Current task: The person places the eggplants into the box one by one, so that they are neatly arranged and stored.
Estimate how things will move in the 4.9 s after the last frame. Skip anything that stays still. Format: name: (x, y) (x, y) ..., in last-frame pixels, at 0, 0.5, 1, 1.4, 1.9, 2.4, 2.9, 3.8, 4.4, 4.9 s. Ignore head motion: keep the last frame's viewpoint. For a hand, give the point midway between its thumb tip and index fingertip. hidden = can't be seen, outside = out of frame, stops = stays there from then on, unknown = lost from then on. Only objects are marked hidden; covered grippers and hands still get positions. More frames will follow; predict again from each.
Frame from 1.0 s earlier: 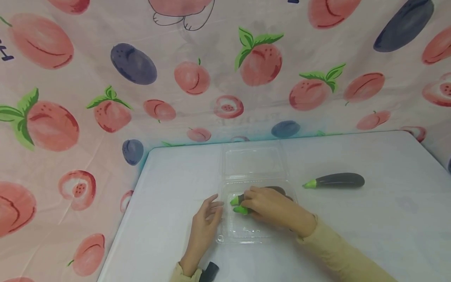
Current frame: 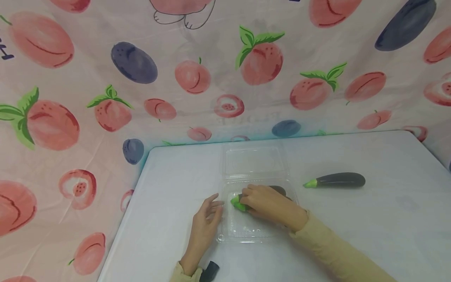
right hand: (248, 208) (246, 209) (247, 209) (250, 207) (256, 202) (264, 198) (272, 194) (286, 185) (295, 183) (300, 182)

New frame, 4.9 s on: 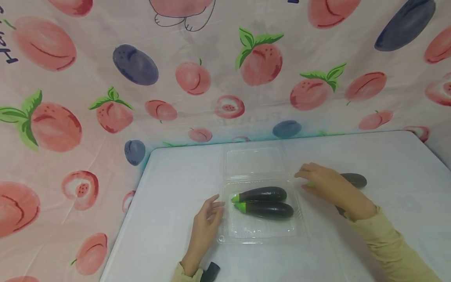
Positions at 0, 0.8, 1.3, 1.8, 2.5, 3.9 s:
dark eggplant with green stem: (339, 181) (339, 181) (338, 179) (337, 179) (336, 180) (328, 179)
right hand: (301, 182) (309, 180) (312, 183) (313, 184) (312, 181) (304, 177)

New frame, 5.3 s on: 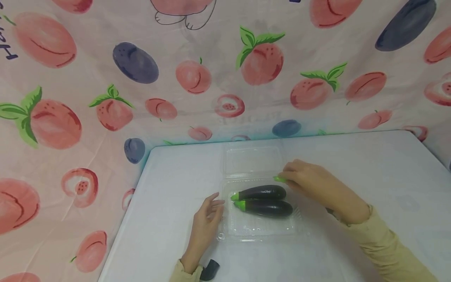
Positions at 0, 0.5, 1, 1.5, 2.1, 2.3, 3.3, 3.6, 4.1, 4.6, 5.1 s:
dark eggplant with green stem: (309, 186) (300, 189) (291, 194) (282, 199) (275, 204) (273, 206) (267, 212) (266, 214) (265, 217) stops
right hand: (284, 182) (275, 185) (267, 189) (261, 195) (254, 200) (252, 201) (245, 208) (245, 209) (244, 212) (244, 215) (245, 216)

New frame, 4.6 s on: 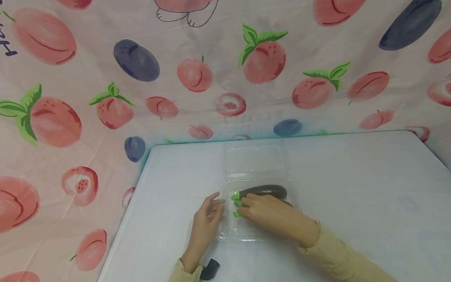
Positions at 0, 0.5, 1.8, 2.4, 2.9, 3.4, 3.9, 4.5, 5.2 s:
right hand: (245, 214) (246, 216) (244, 220) (244, 222) (244, 221) (244, 214) (249, 201) (261, 189) (274, 173)

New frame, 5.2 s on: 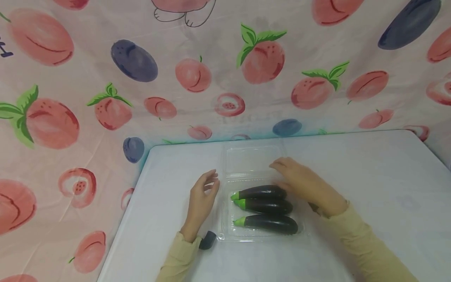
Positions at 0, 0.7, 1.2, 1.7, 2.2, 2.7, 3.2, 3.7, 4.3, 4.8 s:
right hand: (273, 174) (283, 166) (285, 165) (287, 166) (286, 166) (286, 166) (287, 164) (288, 161) (291, 158) (291, 156)

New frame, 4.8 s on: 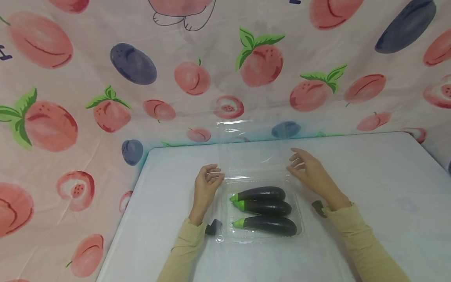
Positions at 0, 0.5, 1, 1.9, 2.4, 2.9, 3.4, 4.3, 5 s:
clear plastic clamshell box: (256, 186) (257, 186) (256, 186) (257, 188) (257, 190) (258, 195) (258, 199) (260, 205) (261, 206)
left hand: (222, 171) (222, 169) (221, 169) (219, 170) (219, 172) (220, 176) (220, 178) (218, 183) (220, 188)
right hand: (290, 158) (290, 157) (292, 159) (294, 162) (295, 166) (295, 172) (296, 172) (300, 179) (299, 183)

